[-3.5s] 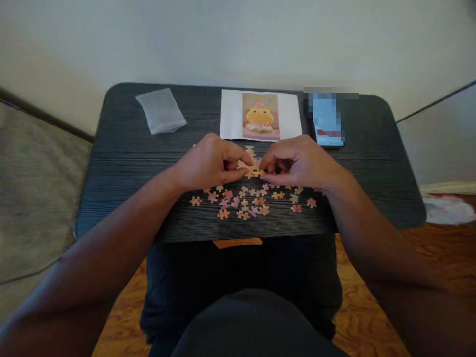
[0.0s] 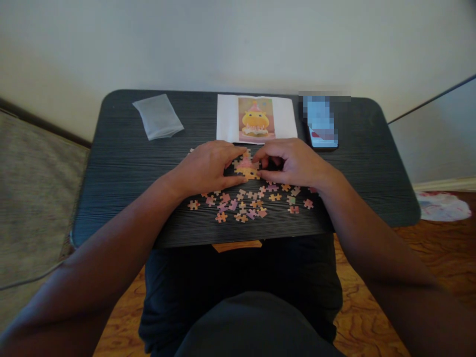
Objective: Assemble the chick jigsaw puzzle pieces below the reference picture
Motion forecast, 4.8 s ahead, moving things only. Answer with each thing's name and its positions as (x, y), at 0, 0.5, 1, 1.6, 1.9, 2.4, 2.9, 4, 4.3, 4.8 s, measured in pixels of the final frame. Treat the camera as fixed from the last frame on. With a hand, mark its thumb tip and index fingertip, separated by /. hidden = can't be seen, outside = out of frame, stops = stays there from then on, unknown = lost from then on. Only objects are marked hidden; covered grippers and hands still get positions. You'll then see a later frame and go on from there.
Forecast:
yellow puzzle piece: (275, 197) (275, 197) (275, 197) (275, 197) (275, 197) (275, 197) (275, 197) (275, 197) (268, 202) (266, 201)
left hand: (243, 176)/(241, 164) (244, 177)/(248, 160) (245, 176)/(248, 162) (220, 175)/(219, 174) (217, 179)/(217, 177) (215, 173)/(214, 174) (212, 169)/(213, 168) (221, 160)/(214, 160) (223, 163)/(219, 164) (235, 173)/(232, 175)
right hand: (258, 174)/(254, 166) (256, 174)/(249, 158) (255, 172)/(250, 158) (265, 153)/(267, 155) (264, 152)/(267, 154) (263, 169)/(265, 170) (268, 184)/(269, 184) (277, 199)/(276, 198) stops

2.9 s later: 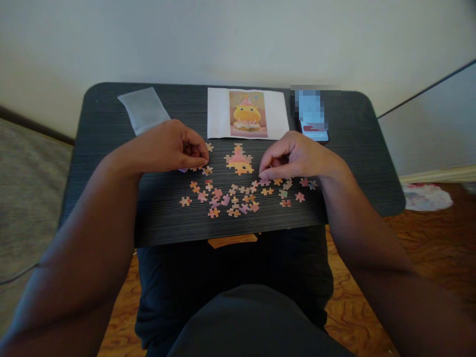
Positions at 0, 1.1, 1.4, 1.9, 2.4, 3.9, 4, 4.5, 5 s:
yellow puzzle piece: (267, 191) (267, 191) (261, 196) (259, 195) (244, 187) (233, 167) (233, 167) (231, 170) (232, 171)
left hand: (204, 164)/(205, 164) (212, 155)/(206, 155) (215, 158)/(211, 160) (227, 168)/(225, 170) (240, 189)/(241, 191) (228, 170)/(227, 177) (227, 170)/(228, 171) (222, 171)/(225, 176) (219, 172)/(222, 178)
right hand: (260, 179)/(262, 178) (270, 194)/(269, 192) (270, 195)/(267, 194) (267, 196)/(268, 195) (252, 189)/(254, 189) (241, 172)/(238, 167) (241, 172)/(238, 166) (240, 173)/(237, 167) (243, 171)/(241, 171)

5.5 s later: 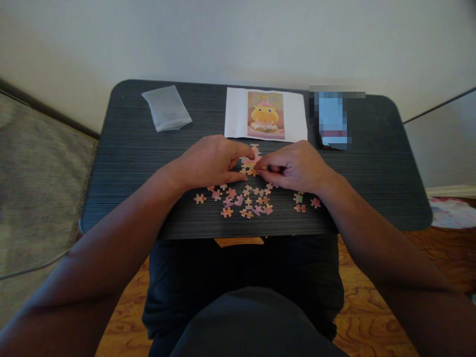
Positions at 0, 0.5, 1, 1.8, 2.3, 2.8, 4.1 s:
left hand: (243, 174)/(252, 165) (244, 179)/(241, 182) (242, 179)/(239, 184) (241, 170)/(250, 157) (243, 172)/(253, 154) (244, 171)/(254, 157) (243, 170)/(250, 164)
right hand: (260, 172)/(256, 175) (262, 175)/(258, 179) (263, 175)/(258, 180) (262, 174)/(253, 177) (262, 176)/(256, 180) (264, 175)/(260, 179) (264, 166)/(258, 164)

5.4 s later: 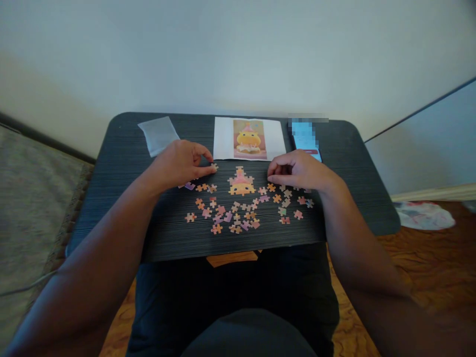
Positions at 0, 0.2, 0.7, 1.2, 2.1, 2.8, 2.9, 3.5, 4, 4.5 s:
left hand: (216, 169)/(210, 166) (216, 169)/(210, 167) (216, 172)/(210, 169) (218, 172)/(213, 173) (219, 171)/(212, 173) (218, 177)/(213, 176) (217, 177)/(213, 176) (217, 176)/(214, 175) (203, 174)/(200, 172) (212, 206)/(218, 204)
right hand: (268, 181)/(269, 181) (267, 190)/(268, 184) (269, 184)/(270, 185) (267, 173)/(272, 177) (265, 173)/(269, 176) (265, 172)/(270, 176) (265, 170)/(271, 175) (276, 155)/(281, 168) (276, 157)/(279, 169) (275, 158)/(277, 168)

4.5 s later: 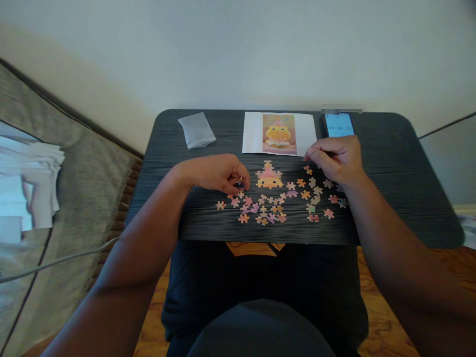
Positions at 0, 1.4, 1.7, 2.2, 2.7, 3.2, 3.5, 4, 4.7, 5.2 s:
pale pink puzzle piece: (242, 181) (257, 173) (258, 173) (256, 171) (254, 171) (257, 173) (257, 173) (256, 173) stops
left hand: (240, 196)/(245, 195) (257, 182)/(262, 171) (257, 184)/(262, 172) (258, 181)/(257, 170) (255, 183)/(255, 171) (255, 184)/(257, 172) (256, 184)/(257, 171) (255, 184)/(256, 172) (257, 182)/(256, 175) (257, 175)/(255, 170)
right hand: (306, 152)/(307, 163) (302, 152)/(309, 164) (303, 151)/(307, 164) (306, 152)/(309, 165) (305, 151)/(309, 166) (307, 152)/(308, 164) (307, 151)/(307, 163) (307, 151)/(306, 163) (294, 164)/(297, 169) (281, 178)/(277, 174)

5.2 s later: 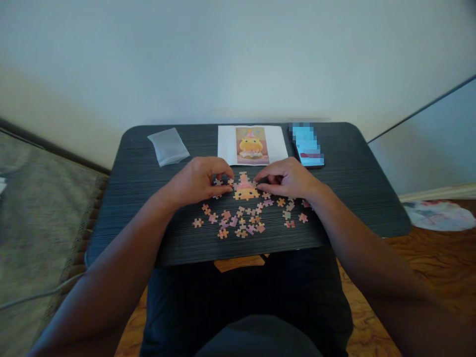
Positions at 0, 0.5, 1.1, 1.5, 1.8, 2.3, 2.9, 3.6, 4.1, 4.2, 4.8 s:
pale pink puzzle piece: (231, 182) (228, 183) (226, 183) (231, 186) (233, 190) (234, 190) (227, 193) (218, 193) stops
left hand: (233, 188)/(231, 183) (231, 190)/(226, 187) (230, 189)/(228, 188) (231, 194)/(232, 188) (233, 198)/(235, 189) (235, 196)/(236, 190) (230, 199)/(229, 196) (213, 196)/(212, 192) (206, 198)/(211, 191) (206, 199)/(211, 191) (198, 185)/(204, 180)
right hand: (257, 188)/(254, 184) (258, 187)/(255, 184) (258, 186)/(256, 184) (260, 185)/(257, 184) (261, 184)/(258, 184) (261, 184)/(259, 183) (263, 182)/(262, 184) (263, 181)/(265, 183) (265, 179)/(266, 182) stops

